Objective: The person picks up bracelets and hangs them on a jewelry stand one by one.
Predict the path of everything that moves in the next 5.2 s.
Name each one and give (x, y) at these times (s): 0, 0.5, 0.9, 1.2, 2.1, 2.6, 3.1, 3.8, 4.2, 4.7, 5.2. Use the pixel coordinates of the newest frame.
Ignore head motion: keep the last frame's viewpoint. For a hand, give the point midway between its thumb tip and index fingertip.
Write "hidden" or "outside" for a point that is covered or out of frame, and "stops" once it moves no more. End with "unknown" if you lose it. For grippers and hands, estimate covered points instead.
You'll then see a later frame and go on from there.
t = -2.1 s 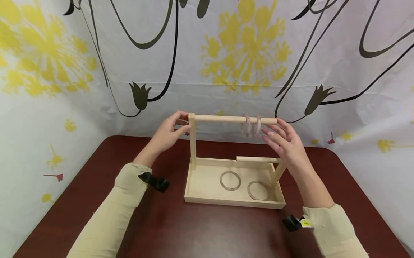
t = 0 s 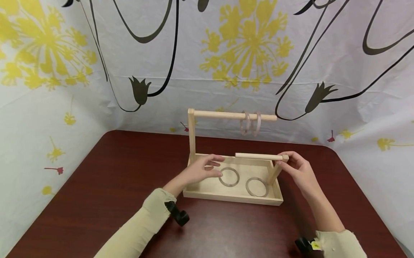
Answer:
translucent grayish bangle bracelet: (229, 176) (229, 176) (229, 176) (229, 177) (229, 175) (229, 167) (228, 160) (231, 156) (234, 155) (240, 156) (243, 157)
left hand: (227, 166) (234, 171) (235, 173) (236, 175) (234, 173) (234, 166) (233, 159) (237, 155) (240, 154) (245, 155) (247, 156)

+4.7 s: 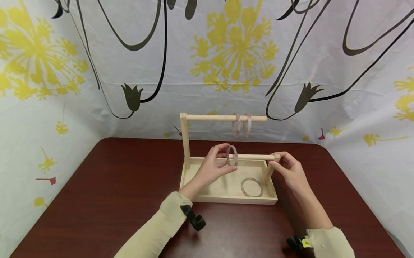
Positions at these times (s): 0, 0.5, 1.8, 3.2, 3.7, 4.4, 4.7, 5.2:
translucent grayish bangle bracelet: (232, 157) (236, 158) (244, 161) stops
translucent grayish bangle bracelet: (252, 188) (252, 188) (252, 188) (252, 188) (252, 188) (251, 188) (250, 189) (237, 186)
left hand: (237, 155) (240, 157) (247, 161) (249, 177) (253, 182) (254, 187) (253, 188) (240, 184)

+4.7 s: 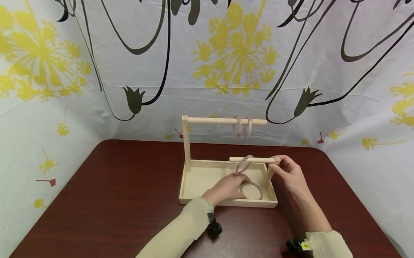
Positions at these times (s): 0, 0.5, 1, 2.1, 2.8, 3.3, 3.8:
translucent grayish bangle bracelet: (250, 191) (237, 188) (226, 181) (219, 162) (222, 160) (227, 160) (230, 160)
left hand: (253, 190) (240, 187) (228, 180) (217, 163) (220, 161) (225, 162) (228, 162)

